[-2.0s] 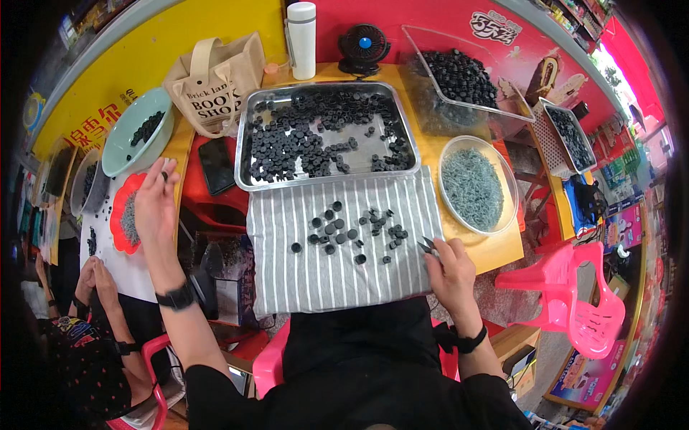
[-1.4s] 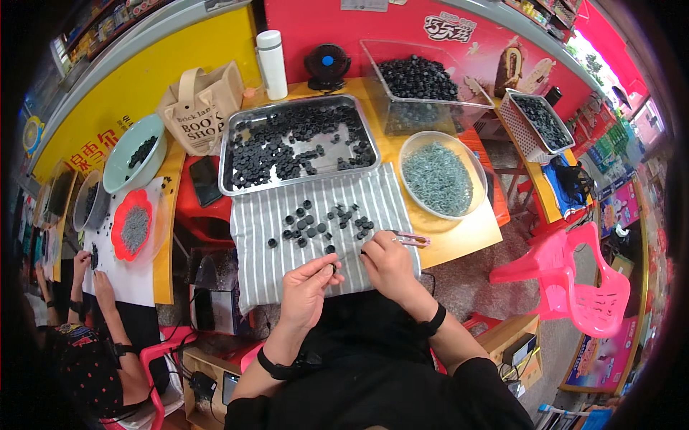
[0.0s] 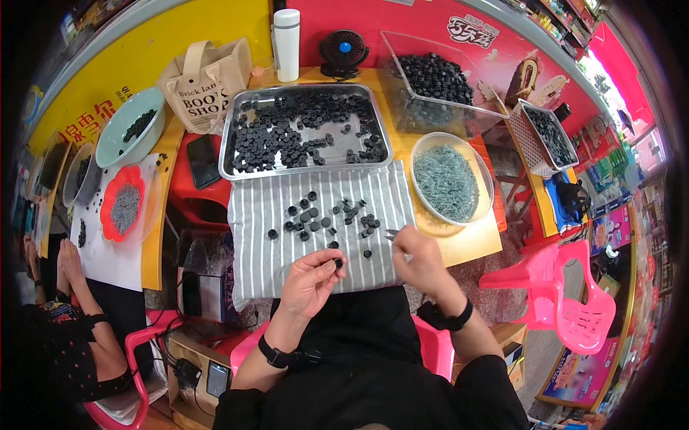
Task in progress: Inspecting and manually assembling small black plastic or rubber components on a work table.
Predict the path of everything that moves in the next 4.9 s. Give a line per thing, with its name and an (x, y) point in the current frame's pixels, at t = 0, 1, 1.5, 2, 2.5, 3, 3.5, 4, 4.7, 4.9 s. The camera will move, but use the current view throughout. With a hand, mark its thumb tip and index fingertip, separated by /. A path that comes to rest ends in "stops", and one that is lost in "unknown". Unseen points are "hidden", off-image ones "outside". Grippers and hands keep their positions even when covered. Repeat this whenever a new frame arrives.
small black insert: (367, 254) (367, 254) (367, 254) (367, 254) (367, 254) (367, 254) (359, 250) (334, 268) stops
right hand: (399, 250)/(399, 247) (393, 248)/(387, 242) (388, 243)/(385, 233) (382, 237)/(375, 233) (378, 240)/(368, 235) (392, 247)/(392, 240) (369, 254)/(368, 246) (347, 275)/(348, 267) stops

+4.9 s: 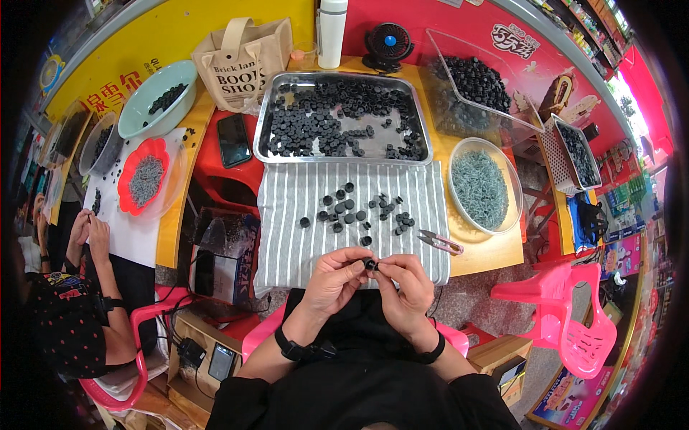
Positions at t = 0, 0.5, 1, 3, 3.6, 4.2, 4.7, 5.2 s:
left hand: (359, 264)/(367, 252) (361, 264)/(369, 252) (360, 264)/(367, 255) (373, 269)/(378, 254) (375, 269)/(380, 248) (378, 270)/(385, 254) (368, 270)/(375, 255) (371, 272)/(377, 255)
right hand: (378, 272)/(382, 267) (377, 273)/(378, 266) (377, 273)/(383, 270) (379, 262)/(377, 250) (492, 104)/(499, 88) (383, 211)/(380, 205) (427, 241)/(427, 236) (474, 207)/(474, 204)

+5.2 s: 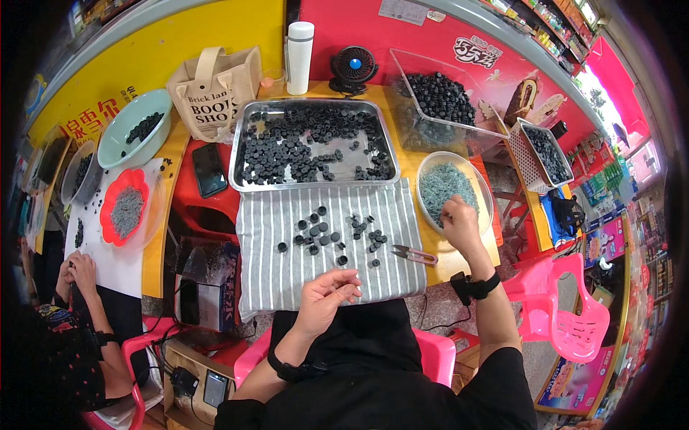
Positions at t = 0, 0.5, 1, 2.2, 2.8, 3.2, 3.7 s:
round black cap: (342, 260) (342, 260) (342, 260) (341, 264) (340, 278) stops
left hand: (350, 289)/(355, 273) (351, 288)/(357, 273) (351, 288)/(356, 273) (324, 274)/(330, 271) (331, 282)/(339, 268) stops
right hand: (445, 218)/(445, 214) (447, 218)/(446, 210) (452, 204)/(452, 203) (347, 274)/(346, 266) (400, 248)/(399, 242) (400, 242)/(403, 241) (386, 263)/(383, 261)

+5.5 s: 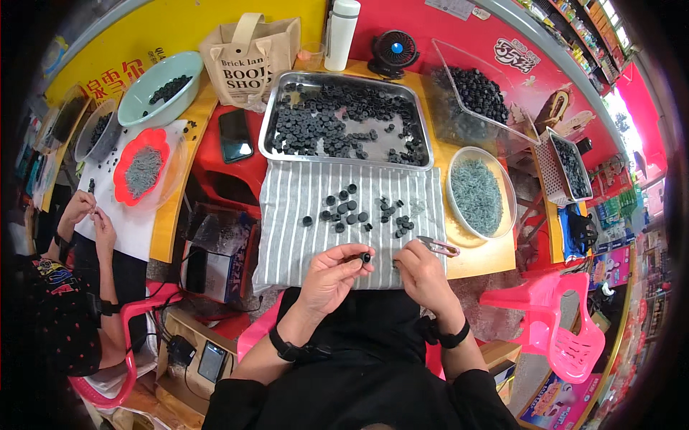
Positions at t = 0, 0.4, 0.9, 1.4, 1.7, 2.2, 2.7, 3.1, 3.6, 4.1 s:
small black insert: (395, 262) (401, 260) (373, 263) stops
left hand: (356, 262)/(364, 247) (353, 264)/(362, 248) (356, 266)/(363, 252) (356, 268)/(363, 253) (357, 268)/(364, 255) (357, 267)/(364, 257) (357, 266)/(364, 261) (359, 266)/(368, 263) (373, 282)/(376, 262) (372, 279)/(376, 263)
right hand: (402, 263)/(397, 257) (403, 268)/(399, 261) (376, 269)/(378, 260) (372, 272)/(376, 262) (369, 273)/(375, 263) (372, 274)/(378, 268) (368, 275)/(375, 270) (366, 276)/(375, 270) (371, 273)/(380, 266) (374, 272)/(379, 264)

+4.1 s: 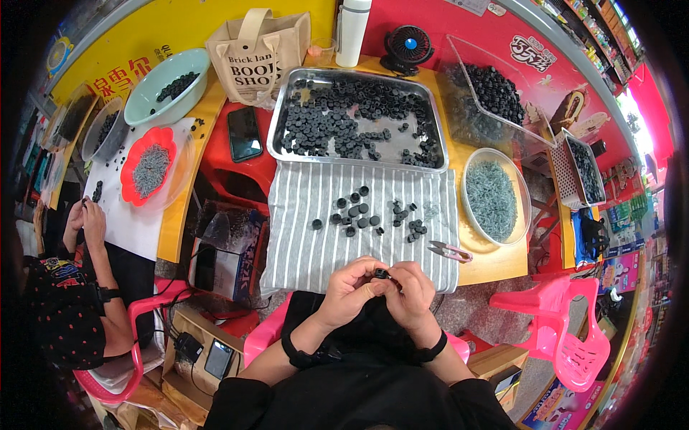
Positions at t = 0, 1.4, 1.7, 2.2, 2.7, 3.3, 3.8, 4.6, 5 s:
round black cap: (375, 220) (375, 220) (375, 220) (376, 221) (376, 263) hidden hidden (374, 254) (374, 255)
small black insert: hidden (412, 160) (403, 237) (402, 242) (401, 248) stops
right hand: (385, 278)/(391, 271) (411, 150)/(413, 145) (406, 238)/(410, 232) (379, 224)/(379, 216) (382, 266)/(384, 262) (445, 228)/(445, 223) (447, 229)/(449, 229) (411, 249)/(412, 245) (404, 258)/(399, 254)

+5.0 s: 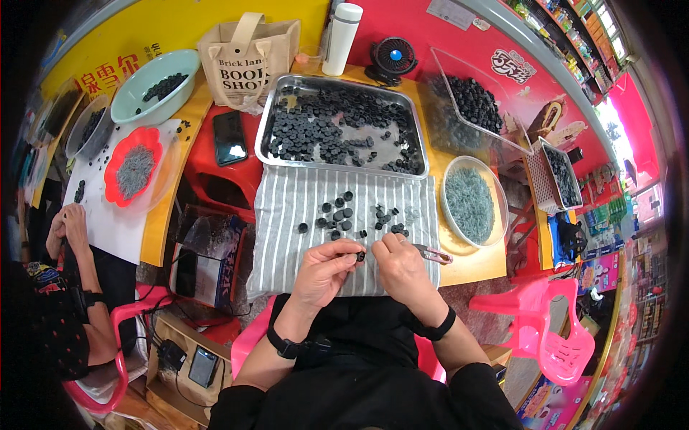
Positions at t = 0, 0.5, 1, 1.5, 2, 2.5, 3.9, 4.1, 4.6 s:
small black insert: (383, 250) (383, 250) (384, 257) (385, 263) (371, 256) (363, 259) (359, 262) stops
right hand: (386, 260)/(382, 256) (399, 248)/(399, 244) (388, 262)/(387, 257) (386, 268)/(385, 261) (374, 264)/(377, 254) (365, 265)/(371, 261) (364, 272)/(367, 267) stops

